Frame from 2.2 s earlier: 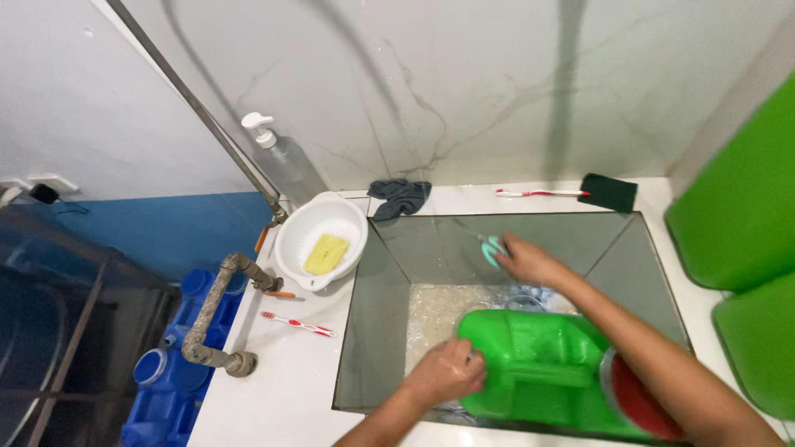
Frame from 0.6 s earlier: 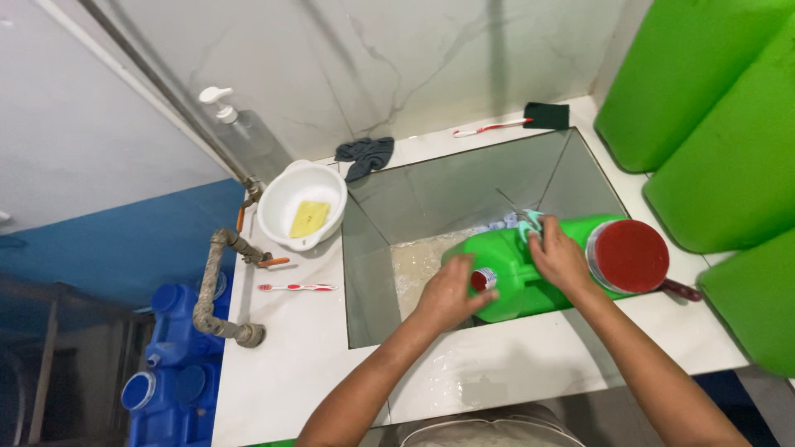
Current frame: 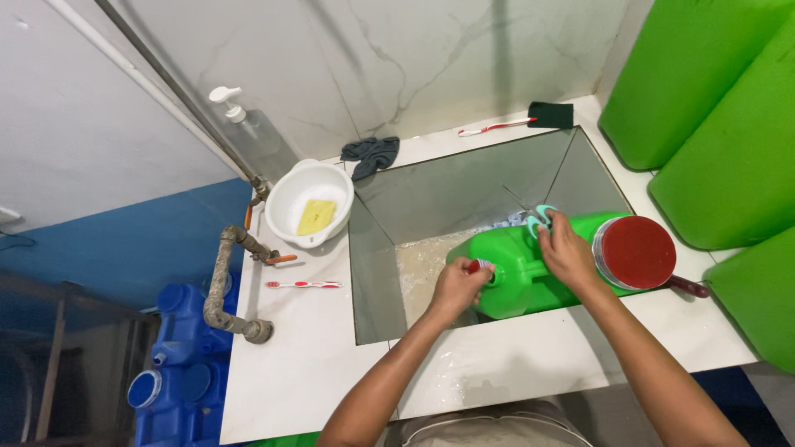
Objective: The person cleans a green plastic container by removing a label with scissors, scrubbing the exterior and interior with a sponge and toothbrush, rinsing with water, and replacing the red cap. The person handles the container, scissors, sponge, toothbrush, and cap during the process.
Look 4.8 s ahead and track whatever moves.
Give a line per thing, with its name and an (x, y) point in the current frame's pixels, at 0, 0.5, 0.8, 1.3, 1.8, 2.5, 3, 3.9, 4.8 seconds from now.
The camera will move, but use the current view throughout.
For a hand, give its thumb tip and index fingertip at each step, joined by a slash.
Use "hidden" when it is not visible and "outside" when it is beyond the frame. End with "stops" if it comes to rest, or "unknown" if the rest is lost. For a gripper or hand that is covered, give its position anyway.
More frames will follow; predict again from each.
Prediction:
green plastic container: (547, 267) (540, 267) (540, 267) (540, 267) (540, 267) (540, 267) (540, 267) hidden (422, 294)
teal-handled scissors: (533, 214) (476, 285) (457, 280) (464, 250) (429, 257) (429, 255) (448, 227) hidden (426, 199)
small red cap: (478, 267) (429, 245) (413, 251) (409, 256) (416, 255) (418, 252) (422, 262) (319, 314) (313, 320)
large red lid: (637, 252) (637, 252) (637, 252) (637, 252) (637, 252) (637, 252) (637, 252) hidden (457, 284)
small printed plastic seal: (487, 267) (425, 239) (411, 247) (407, 252) (416, 252) (419, 250) (431, 249) hidden hidden
left hand: (492, 272)/(480, 275) (438, 251)/(430, 240) (422, 247)/(418, 248) (417, 260)/(413, 253) (425, 267)/(420, 254) (423, 271)/(417, 254) (434, 270)/(423, 257) (314, 306)/(305, 302) (473, 285)/(443, 250)
right hand: (541, 227)/(551, 213) (487, 282)/(476, 309) (473, 272)/(459, 310) (454, 262)/(455, 267) (435, 267)/(437, 247) (435, 265)/(434, 248) (445, 236)/(448, 225) unknown

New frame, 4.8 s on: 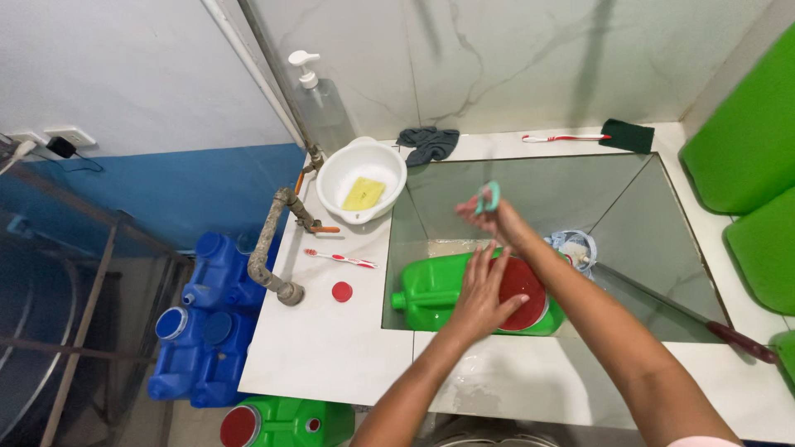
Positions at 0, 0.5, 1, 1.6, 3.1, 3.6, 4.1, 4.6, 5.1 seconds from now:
green plastic container: (466, 294) (476, 293) (474, 293) (489, 292) stops
teal-handled scissors: (487, 199) (564, 289) (481, 238) (537, 265) (545, 295) (549, 293) (558, 256) (526, 186) (528, 164)
large red lid: (517, 294) (515, 297) (513, 296) (517, 298) (499, 244) (507, 246) (517, 254) (495, 251) (412, 191)
large printed plastic seal band: hidden hidden hidden hidden (497, 241) (507, 243) (518, 254) (484, 256) hidden
left hand: (520, 297)/(497, 254) (502, 282)/(481, 258) (489, 306)/(479, 316) (502, 277)/(478, 274) (490, 260)/(485, 244) (500, 263)/(496, 248) (510, 268)/(502, 245) (486, 265)/(472, 254) (407, 211)/(395, 196)
right hand: (490, 190)/(475, 203) (552, 286)/(547, 269) (481, 240)/(474, 244) (527, 261)/(525, 254) (558, 282)/(542, 330) (559, 283)/(542, 331) (538, 267)/(543, 243) (526, 201)/(528, 186) (530, 173)/(543, 169)

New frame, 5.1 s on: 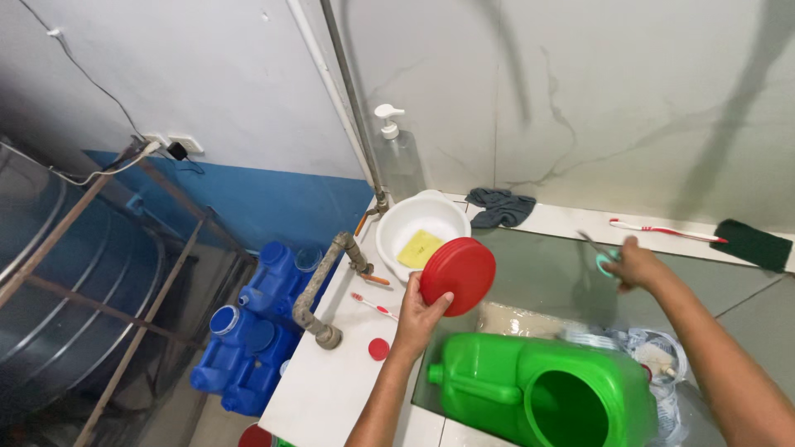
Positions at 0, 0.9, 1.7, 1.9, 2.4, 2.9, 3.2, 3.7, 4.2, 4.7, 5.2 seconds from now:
green plastic container: (540, 391) (540, 391) (540, 391) (540, 391) (540, 391) (540, 391) (533, 382) (577, 366) (558, 336) (521, 340) (517, 341)
teal-handled scissors: (602, 255) (576, 219) stops
large red lid: (457, 276) (464, 305) (483, 296) (507, 302) (420, 307) (361, 328) stops
yellow sponge: (420, 248) (421, 222) (493, 265) (446, 275) (409, 232) (400, 237) (537, 287) (550, 293) (563, 298) (534, 369) (515, 368)
left hand: (449, 293)/(439, 272) (443, 291)/(459, 281) (461, 275)/(491, 274) (456, 277)/(483, 272) (402, 296)/(422, 290) (429, 369)/(425, 332) (492, 384)/(484, 364) (573, 354)/(552, 336) (543, 307)/(521, 306) (474, 307)/(460, 313) (464, 307)/(451, 315)
right hand: (604, 261)/(621, 259) (427, 238)/(424, 217) (482, 285)/(484, 266) (460, 289)/(460, 272) (417, 243)/(420, 229) (403, 249)/(406, 233) (540, 291)/(538, 279) (604, 294)/(610, 292) (567, 312)/(566, 297) (530, 384)/(526, 362) (532, 371)/(525, 353)

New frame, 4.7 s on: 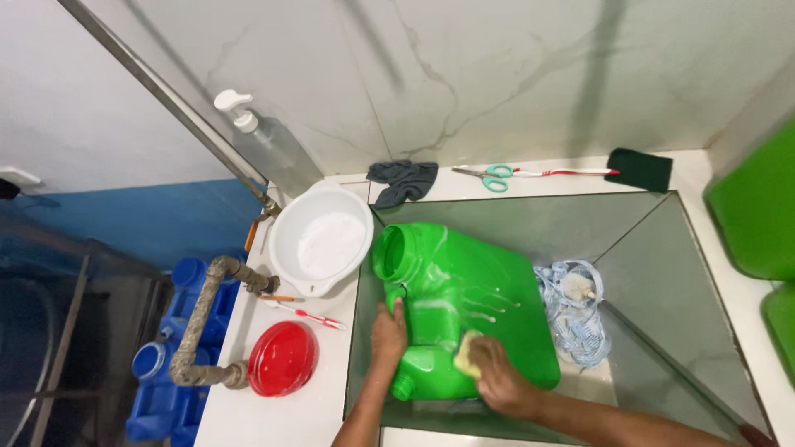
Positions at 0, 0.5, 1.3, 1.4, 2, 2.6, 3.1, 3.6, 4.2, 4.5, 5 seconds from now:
green plastic container: (462, 310) (461, 307) (460, 310) (465, 309) (517, 321) (489, 339) (492, 332) (485, 313) (495, 325) (496, 321) (512, 326)
yellow sponge: (468, 354) (455, 349) (524, 314) (472, 308) (537, 250) (494, 234) (493, 225) (477, 294) (465, 286) (486, 312) (553, 227)
left hand: (401, 298)/(390, 305) (392, 299)/(383, 308) (393, 300)/(385, 311) (400, 298)/(394, 309) (477, 314)/(463, 305) (455, 281)/(437, 266) (471, 298)/(458, 277) (422, 266)/(413, 260) (456, 264)/(442, 254) (449, 257)/(433, 239) (483, 290)/(451, 290)
right hand: (468, 369)/(460, 348) (474, 345)/(464, 328) (511, 310)/(518, 308) (481, 316)/(489, 298) (558, 257)/(544, 259) (493, 233)/(494, 229) (514, 227)/(505, 227) (485, 303)/(496, 278) (475, 305)/(476, 281) (481, 333)/(487, 297) (566, 245)/(557, 232)

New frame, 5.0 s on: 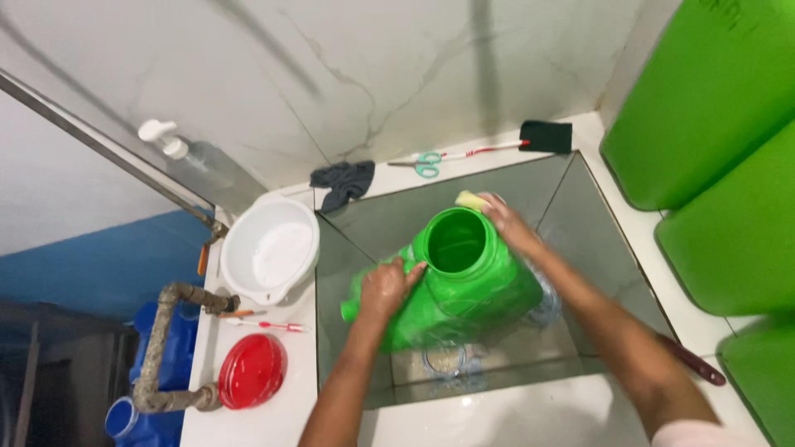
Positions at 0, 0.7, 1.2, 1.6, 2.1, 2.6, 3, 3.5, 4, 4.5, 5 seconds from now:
green plastic container: (447, 286) (448, 295) (441, 313) (438, 316) (438, 301) (438, 300) (433, 305) (425, 297) (415, 296) (420, 290) (415, 300)
yellow sponge: (472, 200) (475, 201) (494, 273) (465, 253) hidden hidden hidden (398, 211) (340, 230) (279, 250) (279, 250)
left hand: (423, 265)/(397, 273) (424, 285)/(407, 286) (424, 332)/(401, 311) (447, 317)/(421, 304) (286, 250)/(286, 256) (205, 240)/(190, 254) (428, 294)/(411, 280) (393, 274)/(379, 272) (394, 271)/(380, 269) (392, 265)/(381, 269) (375, 288)/(367, 282)
right hand: (484, 212)/(478, 204) (483, 218)/(474, 217) (505, 275)/(495, 273) (464, 278)/(472, 269) (415, 254)/(442, 257) (425, 252)/(448, 258) (410, 217)/(428, 218) (405, 216)/(393, 209) (344, 211)/(339, 203) (393, 191)/(392, 198) (393, 185)/(390, 196)

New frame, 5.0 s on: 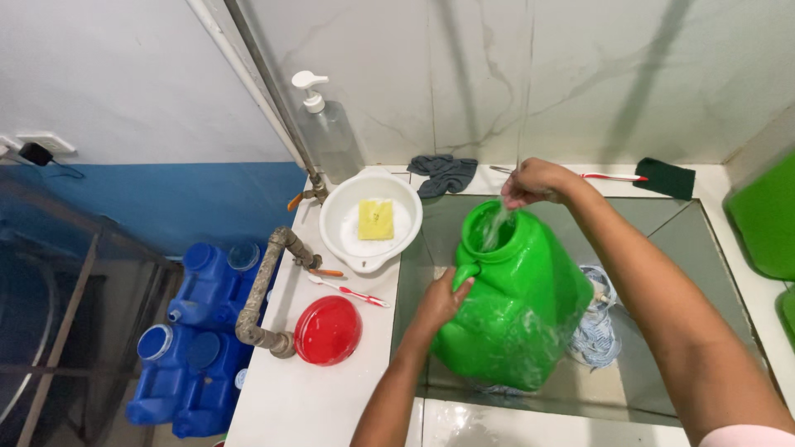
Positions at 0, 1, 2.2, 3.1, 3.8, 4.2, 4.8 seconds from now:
green plastic container: (509, 302) (525, 287) (573, 284) (567, 291) (579, 303) (560, 323) (538, 288)
red and white toothbrush: (606, 176) (592, 173) (612, 268) (633, 303) (694, 254) (621, 291) (572, 270)
left hand: (472, 279)/(459, 272) (491, 258)/(473, 249) (573, 267)/(560, 249) (568, 274)/(558, 259) (565, 301)/(558, 286) (541, 315)/(541, 300) (520, 267)/(507, 260)
right hand: (512, 183)/(506, 193) (603, 180)/(601, 174) (635, 319)/(619, 279) (657, 347)/(634, 299) (726, 274)/(695, 258) (659, 287)/(623, 289) (595, 299)/(574, 266)

